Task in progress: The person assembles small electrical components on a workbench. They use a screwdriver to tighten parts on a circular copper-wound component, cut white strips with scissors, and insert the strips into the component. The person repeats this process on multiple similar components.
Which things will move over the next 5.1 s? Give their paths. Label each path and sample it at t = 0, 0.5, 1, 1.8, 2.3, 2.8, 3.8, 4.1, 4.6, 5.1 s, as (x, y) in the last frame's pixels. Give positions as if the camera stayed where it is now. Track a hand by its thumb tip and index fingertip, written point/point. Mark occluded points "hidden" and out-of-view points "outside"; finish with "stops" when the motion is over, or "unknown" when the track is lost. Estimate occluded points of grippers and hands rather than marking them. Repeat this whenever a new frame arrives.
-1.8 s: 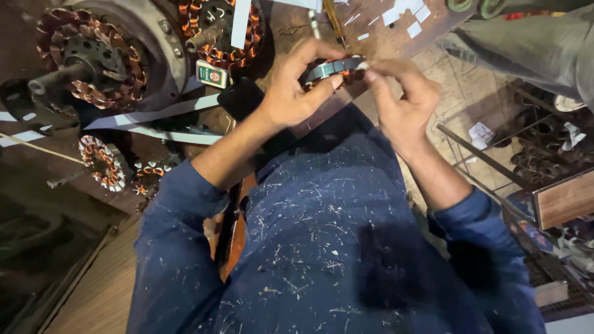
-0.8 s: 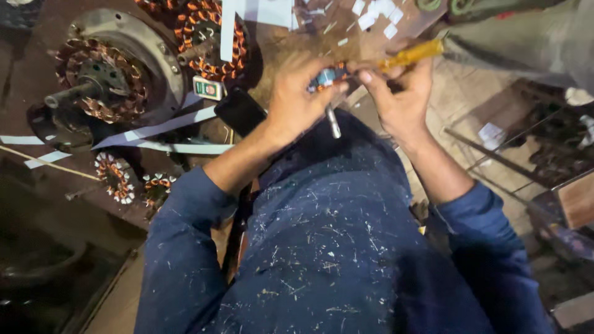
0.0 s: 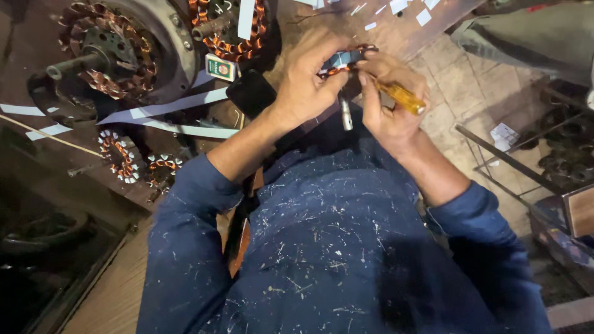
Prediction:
copper-wound stator with blue-grey rim: (345, 60) (347, 63) (339, 63) (341, 60) (342, 59) (343, 61) (348, 84) (354, 68) (367, 58) (392, 40)
yellow-handled screwdriver: (394, 91) (435, 46) (409, 13) (344, 13) stops
left hand: (344, 72)/(349, 41) (346, 76)/(354, 47) (341, 76)/(347, 49) (345, 71)/(349, 42) (344, 71)/(347, 44) (349, 73)/(354, 45) (358, 93)/(353, 65) (361, 83)/(361, 41) (370, 68)/(379, 38) (349, 25)/outside
right hand: (363, 67)/(380, 53) (390, 61)/(421, 41) (379, 43)/(394, 34) (373, 80)/(372, 70) (369, 79)/(364, 69) (366, 86)/(361, 67) (361, 86)/(367, 64) (378, 76)/(389, 55) (383, 69)/(394, 54) (412, 48)/(414, 37)

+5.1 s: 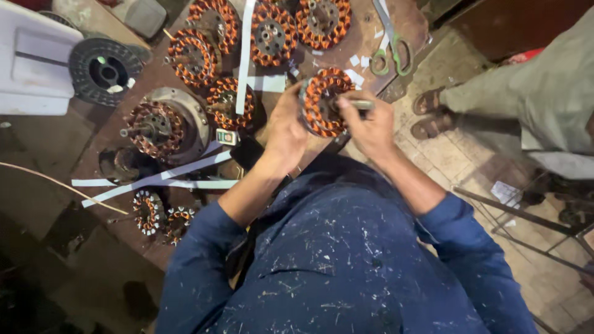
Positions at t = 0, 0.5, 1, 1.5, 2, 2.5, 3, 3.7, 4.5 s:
copper-wound stator with blue-grey rim: (328, 102) (348, 105) (361, 78) (373, 66) (381, 54) (398, 46) (393, 43) (391, 57) (358, 53)
left hand: (294, 95)/(306, 82) (362, 147)/(332, 73) (351, 111)/(350, 47) (348, 71)/(363, 24) (349, 40)/(379, 3) (360, 13)/outside (371, 39)/outside (381, 72)/(373, 13) (333, 76)/(340, 24)
right hand: (342, 105)/(344, 100) (377, 125)/(369, 90) (374, 107)/(375, 66) (379, 110)/(387, 69) (377, 89)/(412, 45) (379, 81)/(434, 22) (401, 64)/(415, 31) (420, 80)/(409, 42) (364, 88)/(383, 44)

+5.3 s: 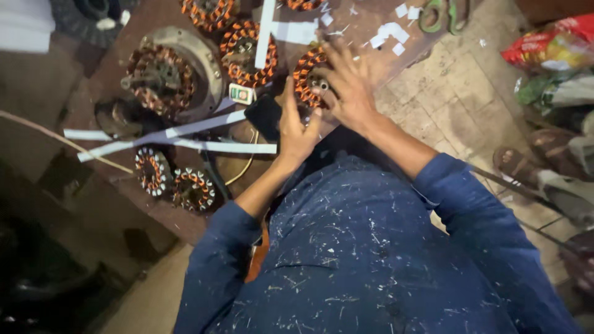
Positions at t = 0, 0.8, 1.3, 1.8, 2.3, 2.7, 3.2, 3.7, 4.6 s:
green-handled scissors: (444, 13) (444, 13) (444, 13) (444, 13) (444, 13) (444, 13) (444, 13) (439, 17) (432, 23)
left hand: (317, 109)/(288, 79) (320, 75)/(319, 64) (327, 97)/(297, 61) (307, 88)/(304, 85) (322, 157)/(324, 149) (326, 164)/(330, 154) (298, 109)/(301, 91) (310, 131)/(306, 123) (318, 125)/(326, 131)
right hand: (316, 89)/(318, 70) (329, 84)/(334, 54) (314, 75)/(314, 58) (324, 86)/(316, 59) (320, 86)/(316, 68) (318, 94)/(323, 70) (336, 134)/(332, 142) (331, 132)/(329, 139) (447, 17)/(460, 6)

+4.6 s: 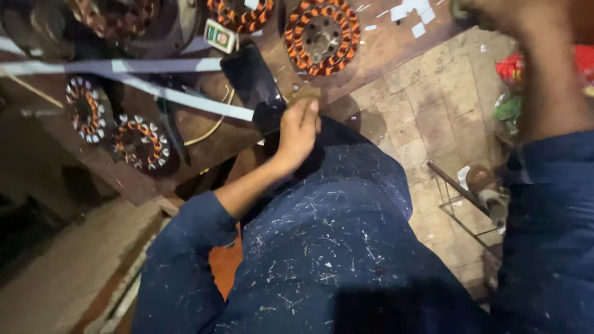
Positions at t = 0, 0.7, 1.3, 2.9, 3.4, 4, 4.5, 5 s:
copper-wound stator with blue-grey rim: (322, 35) (322, 35) (322, 35) hidden hidden outside stops
green-handled scissors: (467, 11) (370, 129) (413, 19) (415, 35) stops
copper-wound stator with grey rim: outside outside outside outside outside outside outside (487, 3)
left hand: (315, 101)/(322, 109) (301, 128)/(311, 131) (176, 107)/(150, 90) outside outside outside outside outside
right hand: (482, 9)/outside (400, 136)/(368, 124) (429, 55)/(428, 23) unknown

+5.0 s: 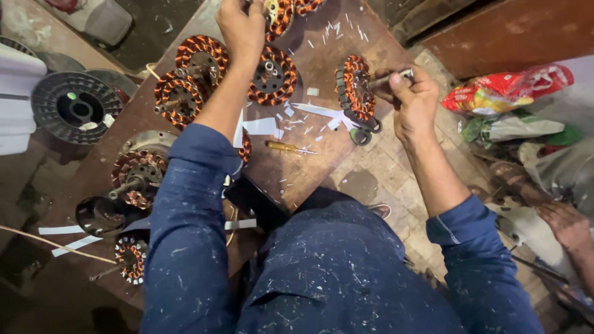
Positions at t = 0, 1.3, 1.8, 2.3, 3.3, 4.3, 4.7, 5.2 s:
green-handled scissors: (342, 117) (334, 106) (341, 103) (339, 109) (372, 85) (372, 85) (372, 85) (361, 88)
copper-wound stator with brass-coloured centre: (277, 14) hidden hidden hidden hidden (344, 50) stops
copper-wound stator with grey rim: (355, 88) (303, 160) (314, 164) stops
small white paper piece: hidden hidden (313, 121) (308, 120) (315, 119) (333, 116) (332, 121) (323, 118)
left hand: outside (303, 167)/(290, 148) (315, 125)/(312, 111) (307, 124)/(306, 114) (313, 123)/(311, 112) (329, 126)/(329, 115) (332, 131)/(331, 116) (324, 119)/(321, 105)
right hand: (394, 74)/(392, 71) (338, 121)/(337, 114) (352, 117)/(344, 99) (366, 125)/(347, 99) (347, 140)/(345, 130) (339, 119)/(335, 113) (340, 124)/(336, 115) (370, 103)/(373, 87)

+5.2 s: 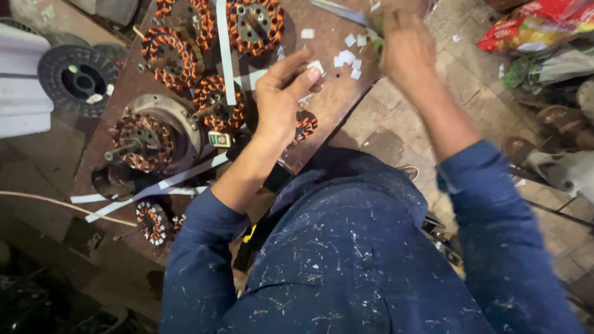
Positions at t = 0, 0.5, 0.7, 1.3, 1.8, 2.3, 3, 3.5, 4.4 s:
green-handled scissors: (367, 23) (356, 123) (340, 96) (352, 70) (336, 86) (364, 24) stops
copper-wound stator with grey rim: (303, 127) (303, 127) (303, 127) (303, 127) (303, 127) (303, 127) (303, 127) (303, 127) (271, 120)
small white paper piece: (316, 68) (328, 79) (323, 62) (320, 57) (321, 58) (329, 63) (336, 74) (322, 94) (302, 125)
left hand: (316, 69)/(312, 53) (322, 77)/(323, 68) (318, 69)/(318, 62) (318, 63)/(317, 53) (316, 62)/(316, 53) (325, 67)/(324, 60) (328, 82)/(327, 73) (320, 89)/(317, 85) (290, 130)/(279, 110)
right hand: (379, 41)/(381, 19) (343, 147)/(352, 86) (336, 146)/(348, 85) (341, 119)/(352, 57) (334, 124)/(341, 69) (339, 62)/(335, 57) (340, 68)/(335, 64) (331, 94)/(322, 82) (314, 121)/(307, 120)

